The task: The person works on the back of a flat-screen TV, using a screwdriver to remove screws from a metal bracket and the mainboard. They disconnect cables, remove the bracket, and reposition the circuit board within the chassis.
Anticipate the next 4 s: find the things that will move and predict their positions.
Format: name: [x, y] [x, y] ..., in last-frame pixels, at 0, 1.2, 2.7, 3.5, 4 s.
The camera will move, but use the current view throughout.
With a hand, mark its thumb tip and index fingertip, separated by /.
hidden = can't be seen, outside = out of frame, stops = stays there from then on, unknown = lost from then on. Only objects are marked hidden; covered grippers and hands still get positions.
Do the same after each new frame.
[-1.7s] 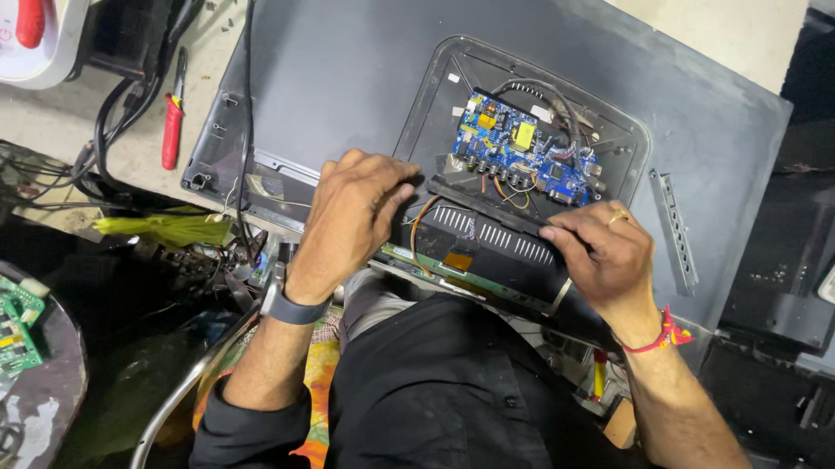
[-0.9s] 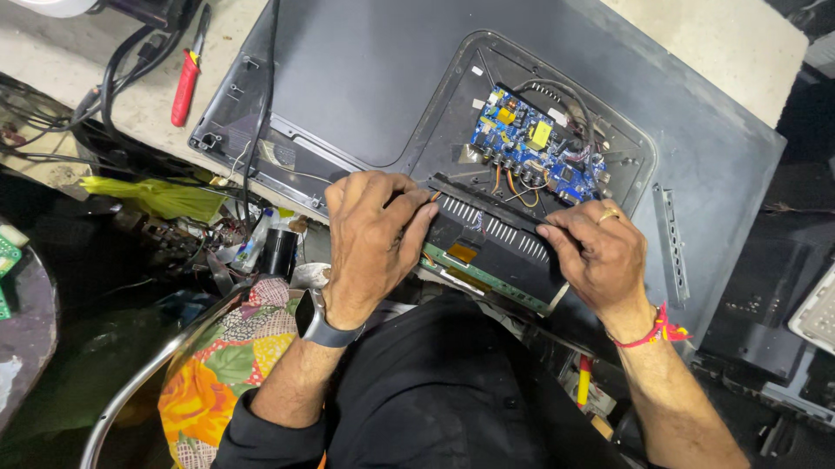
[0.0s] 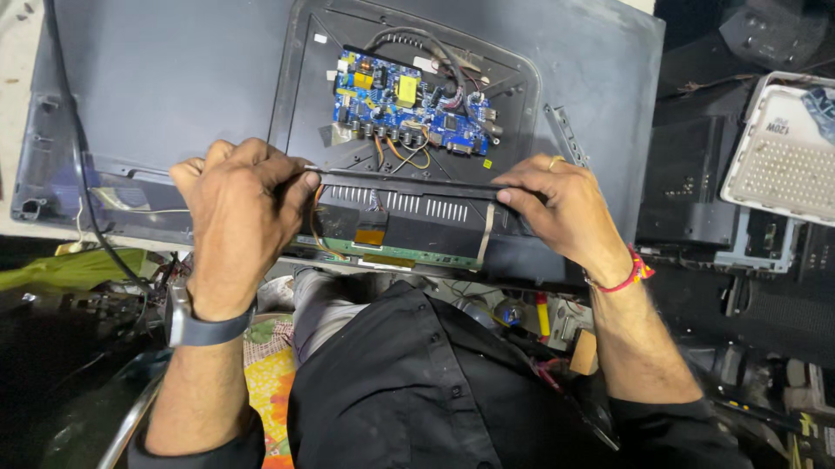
black plastic strip bracket: [407, 184] [414, 180] [409, 190] [356, 191] [334, 203]
left hand: [312, 176]/[302, 171] [304, 176]/[295, 177] [297, 191]/[290, 186] [264, 185]/[284, 162] [269, 172]/[283, 169]
right hand: [501, 192]/[498, 178] [510, 194]/[510, 184] [504, 213]/[528, 200] [500, 204]/[521, 191] [499, 206]/[519, 192]

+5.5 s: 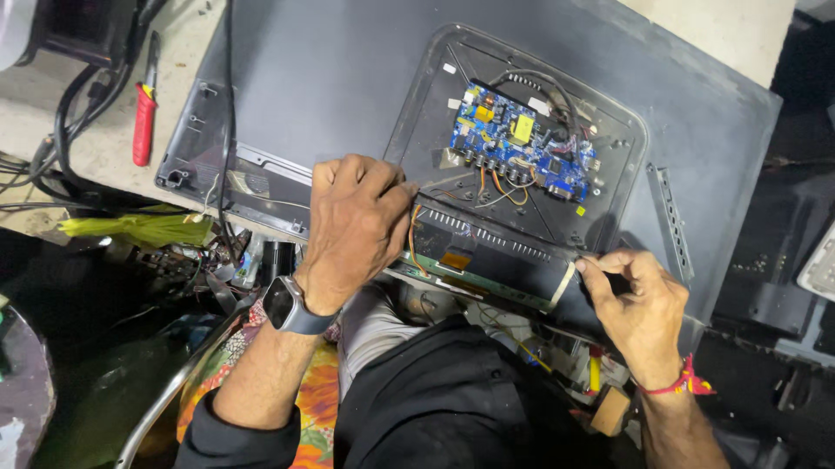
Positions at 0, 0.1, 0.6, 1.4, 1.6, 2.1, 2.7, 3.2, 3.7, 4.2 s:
black plastic strip bracket: [496, 225] [499, 228] [508, 234] [516, 222] [513, 213] [473, 211] stops
left hand: [410, 206]/[417, 184] [410, 214]/[416, 188] [424, 202]/[418, 198] [420, 202]/[442, 163] [420, 204]/[437, 175] [398, 192]/[426, 139] [277, 171]/[290, 92] [179, 211]/[142, 132] [156, 274]/[165, 254] [207, 379]/[219, 361]
right hand: [584, 261]/[607, 264] [586, 261]/[607, 265] [586, 264]/[607, 264] [584, 244]/[594, 248] [578, 242]/[588, 243] [548, 236]/[558, 238] [349, 324]/[359, 322] [153, 374]/[175, 372] [188, 385]/[196, 385] [330, 338]/[331, 341]

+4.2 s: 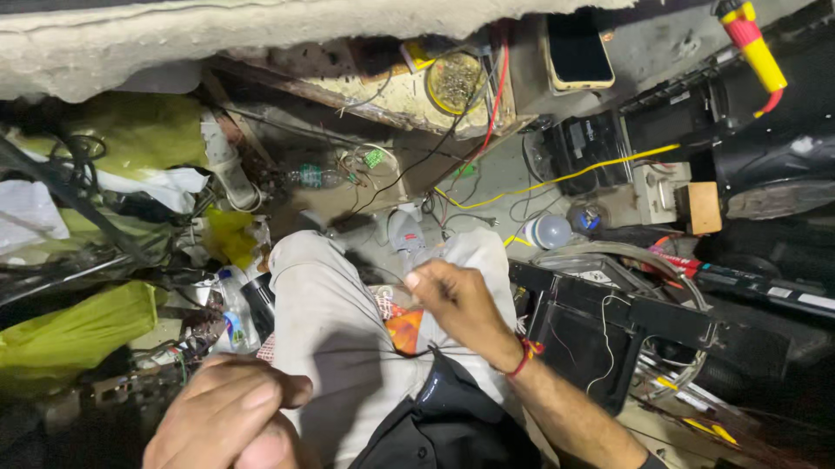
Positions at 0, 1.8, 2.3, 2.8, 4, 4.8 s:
long red-handled screwdriver: hidden [577, 215] hidden hidden outside outside
left hand: [272, 421]/[271, 380] [448, 21]/[459, 2] unknown
right hand: [409, 279]/[410, 287] [485, 233]/[470, 224] unknown

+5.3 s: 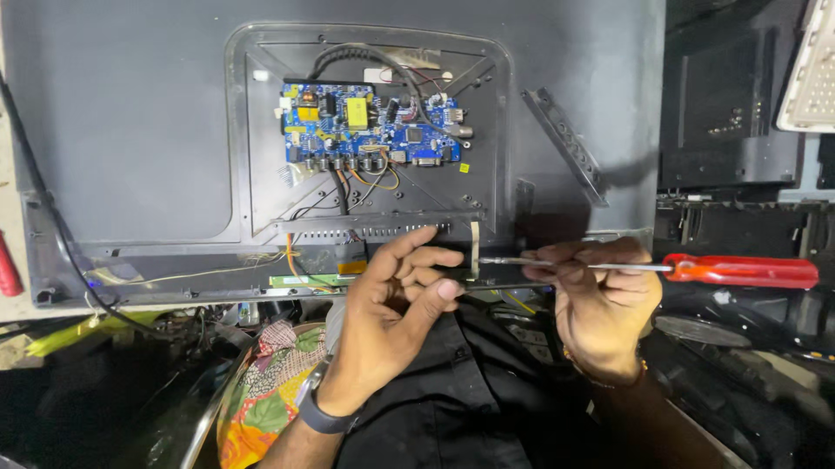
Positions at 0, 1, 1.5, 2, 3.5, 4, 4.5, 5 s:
long red-handled screwdriver: [665, 268] [689, 254] [659, 259] [656, 256] [618, 222] [607, 215] [614, 243] [620, 206]
small screw: [483, 259] [502, 230] [495, 223] [498, 222] hidden hidden hidden hidden
left hand: [450, 284]/[440, 239] [409, 242]/[431, 203] [412, 241]/[433, 205] [413, 239]/[432, 205] [418, 233]/[432, 203] [466, 242]/[469, 200] [502, 228]/[515, 216] [263, 224]/[258, 199]
right hand: [568, 262]/[580, 254] [567, 240]/[580, 233] [545, 240]/[559, 229] [542, 239]/[557, 228] [515, 222]/[516, 211] [510, 228]/[521, 216] [623, 263]/[714, 163] [638, 208]/[622, 174]

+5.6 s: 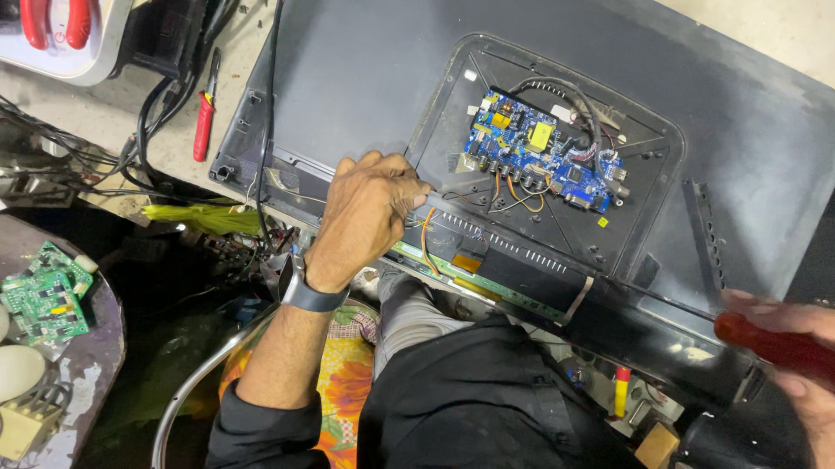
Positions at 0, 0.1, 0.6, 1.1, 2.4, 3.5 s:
black plastic strip bracket: [511, 234] [510, 235] [510, 234] [507, 234] [509, 240] [493, 234]
long red-handled screwdriver: [733, 328] [730, 328] [741, 336] [736, 345] [717, 363] [446, 179]
left hand: [409, 205]/[430, 190] [403, 205]/[429, 189] [412, 197]/[429, 191] [409, 197]/[425, 192] [416, 199]/[424, 191] [411, 203]/[416, 201]
right hand: [764, 354]/[753, 321] [757, 345]/[743, 323] [764, 355]/[761, 325] [755, 371]/[759, 344] [741, 373]/[766, 355] [451, 187]/[441, 156]

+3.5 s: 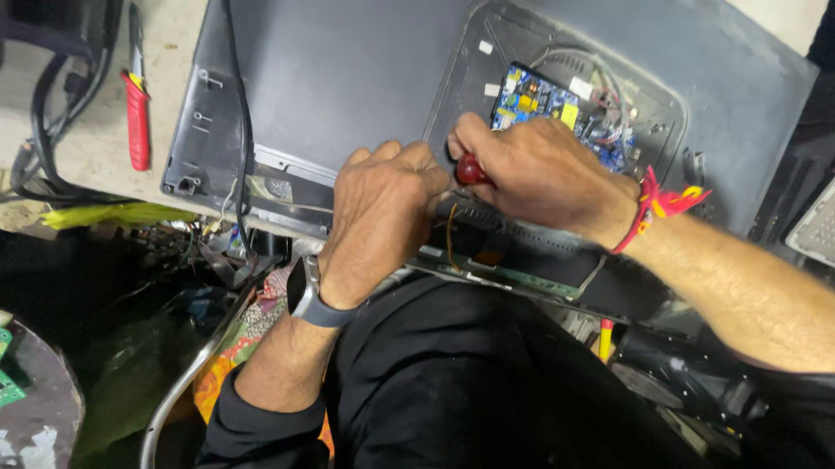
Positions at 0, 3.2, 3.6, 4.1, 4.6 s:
black plastic strip bracket: [524, 228] [543, 221] [543, 221] [543, 221] [526, 217]
long red-handled screwdriver: [470, 171] [760, 300] [741, 282] [723, 315] [732, 214]
small screw: hidden hidden [485, 266] [485, 266] [512, 212]
right hand: [472, 178]/[466, 148] [671, 313]/[670, 307] [605, 269]/[638, 254] [574, 285]/[592, 277] [614, 209]/[627, 197]

